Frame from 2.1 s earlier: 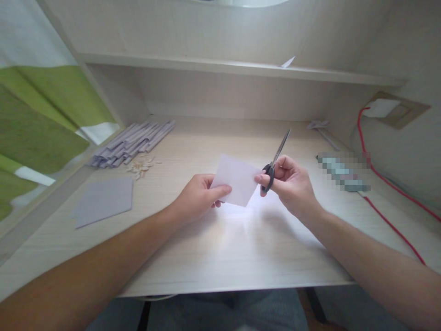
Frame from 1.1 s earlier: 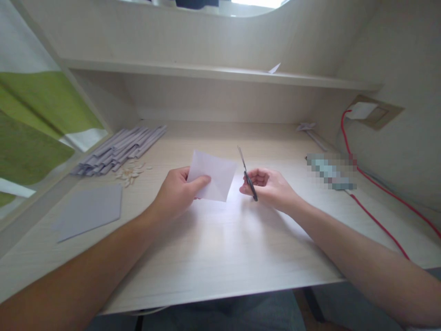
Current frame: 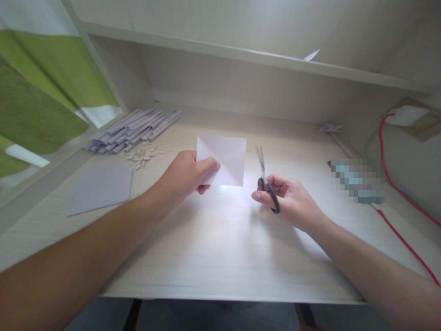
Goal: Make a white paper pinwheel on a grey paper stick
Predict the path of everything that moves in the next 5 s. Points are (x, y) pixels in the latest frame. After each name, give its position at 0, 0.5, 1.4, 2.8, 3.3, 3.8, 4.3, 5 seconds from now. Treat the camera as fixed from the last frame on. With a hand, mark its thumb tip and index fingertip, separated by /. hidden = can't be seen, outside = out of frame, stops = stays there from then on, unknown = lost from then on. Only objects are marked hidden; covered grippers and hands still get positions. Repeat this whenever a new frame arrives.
creased white paper square: (221, 161) (252, 178) (219, 150) (222, 152) stops
black-handled scissors: (265, 181) (293, 166) (254, 195) stops
left hand: (220, 167)/(215, 178) (245, 194)/(236, 204) (212, 156)/(197, 167) (215, 159)/(202, 171) (215, 158)/(202, 171) (214, 158)/(203, 174) (217, 160)/(205, 179) (218, 160)/(205, 178)
right hand: (251, 194)/(258, 194) (268, 180)/(275, 181) (247, 209)/(256, 217) (245, 214)/(255, 217) (245, 211)/(257, 218) (244, 210)/(259, 216) (245, 212)/(261, 214) (245, 210)/(262, 213)

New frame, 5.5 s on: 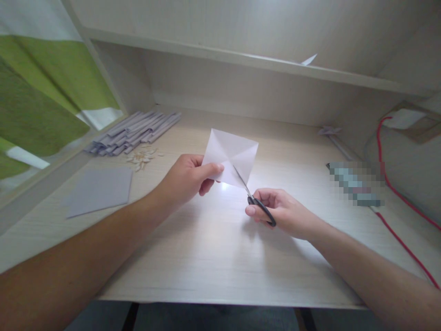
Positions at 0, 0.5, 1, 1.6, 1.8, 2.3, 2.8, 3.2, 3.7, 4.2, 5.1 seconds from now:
creased white paper square: (229, 159) (230, 161) (231, 160) (230, 161) (230, 161) (230, 161) (230, 160) (230, 160) (230, 157) (224, 154) (237, 207)
black-handled scissors: (251, 196) (251, 196) (251, 196) (252, 196) (252, 195) (252, 195) (252, 195) (252, 195) (251, 196) (275, 170) (273, 183)
left hand: (223, 168)/(215, 185) (226, 170)/(216, 187) (226, 170)/(218, 186) (225, 170)/(215, 187) (225, 170)/(216, 186) (224, 170)/(214, 186) (225, 170)/(216, 186) (225, 170)/(216, 186) (224, 167)/(209, 185) (218, 165)/(207, 176) (229, 200)/(224, 203)
right hand: (243, 213)/(258, 215) (244, 212)/(260, 215) (243, 212)/(259, 214) (243, 211)/(259, 214) (244, 210)/(260, 213) (244, 212)/(261, 213) (244, 212)/(261, 213) (244, 212)/(262, 213) (243, 211)/(258, 213) (259, 180)/(263, 183) (254, 201)/(261, 195)

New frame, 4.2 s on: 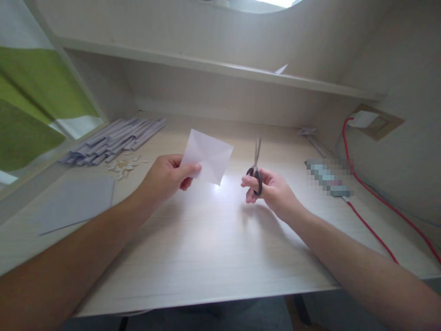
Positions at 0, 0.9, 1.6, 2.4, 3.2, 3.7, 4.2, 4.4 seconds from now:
creased white paper square: (207, 157) (221, 207) (228, 184) (199, 149) (205, 153) stops
black-handled scissors: (256, 169) (254, 181) (264, 170) (238, 194) (236, 199) stops
left hand: (201, 168)/(191, 179) (214, 201)/(210, 204) (219, 193)/(211, 204) (193, 161)/(186, 174) (197, 166)/(188, 181) stops
right hand: (241, 179)/(246, 183) (236, 200)/(244, 194) (243, 184)/(248, 183) (228, 210)/(236, 213) (231, 223)/(242, 216) stops

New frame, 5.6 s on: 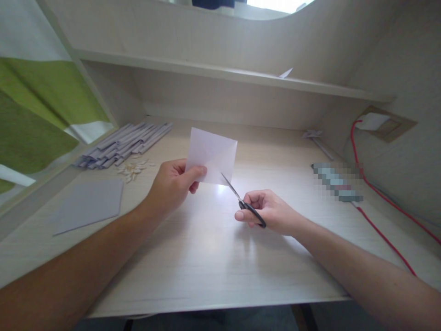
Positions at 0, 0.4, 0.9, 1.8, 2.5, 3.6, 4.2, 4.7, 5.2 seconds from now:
creased white paper square: (211, 157) (211, 157) (213, 160) (212, 160) (211, 162) (216, 169) stops
left hand: (204, 170)/(196, 186) (205, 170)/(196, 187) (207, 173)/(198, 189) (207, 171)/(198, 188) (206, 172)/(197, 188) (211, 178)/(200, 195) (212, 178)/(200, 196) (215, 180)/(202, 196) (215, 179)/(203, 197)

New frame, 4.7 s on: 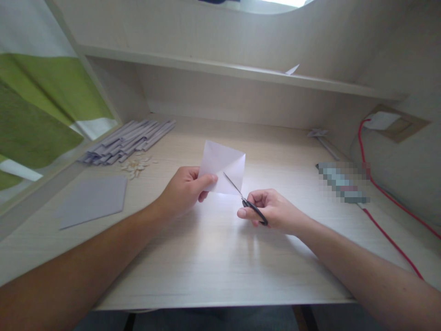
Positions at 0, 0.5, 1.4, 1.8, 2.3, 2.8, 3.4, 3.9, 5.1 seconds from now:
creased white paper square: (222, 168) (222, 168) (222, 168) (212, 157) (221, 169) (237, 200) (240, 184) (238, 180) (216, 156)
black-handled scissors: (245, 200) (245, 200) (244, 199) (244, 203) (266, 176) (263, 184) (274, 174) (271, 175) (243, 204)
left hand: (218, 178)/(205, 195) (219, 178)/(206, 195) (218, 178)/(206, 194) (208, 165)/(202, 178) (210, 180)/(203, 191) (223, 200)/(217, 204) (230, 195)/(226, 204) (229, 187)/(222, 201) (208, 163)/(204, 177)
right hand: (236, 217)/(254, 215) (236, 218)/(254, 216) (236, 218)/(253, 215) (236, 219)/(251, 220) (250, 185)/(255, 190) (246, 198)/(249, 198) (254, 186)/(258, 192) (251, 189)/(256, 194) (236, 223)/(249, 223)

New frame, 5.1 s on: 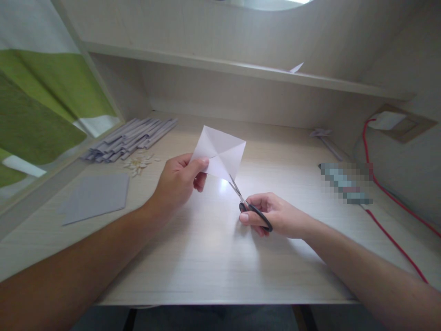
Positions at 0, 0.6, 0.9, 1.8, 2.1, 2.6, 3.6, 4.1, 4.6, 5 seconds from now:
creased white paper square: (218, 154) (220, 157) (220, 157) (219, 158) (219, 158) (216, 160) (217, 158) (219, 156) (221, 162) (225, 166)
left hand: (209, 161)/(205, 175) (214, 164)/(209, 178) (214, 164)/(208, 178) (212, 166)/(207, 180) (212, 166)/(207, 180) (210, 166)/(205, 181) (212, 166)/(207, 180) (214, 168)/(208, 181) (216, 171)/(208, 184) (220, 176)/(211, 190)
right hand: (237, 222)/(250, 222) (237, 218)/(250, 222) (237, 217)/(249, 222) (237, 211)/(251, 223) (237, 212)/(252, 221) (236, 215)/(253, 220) stops

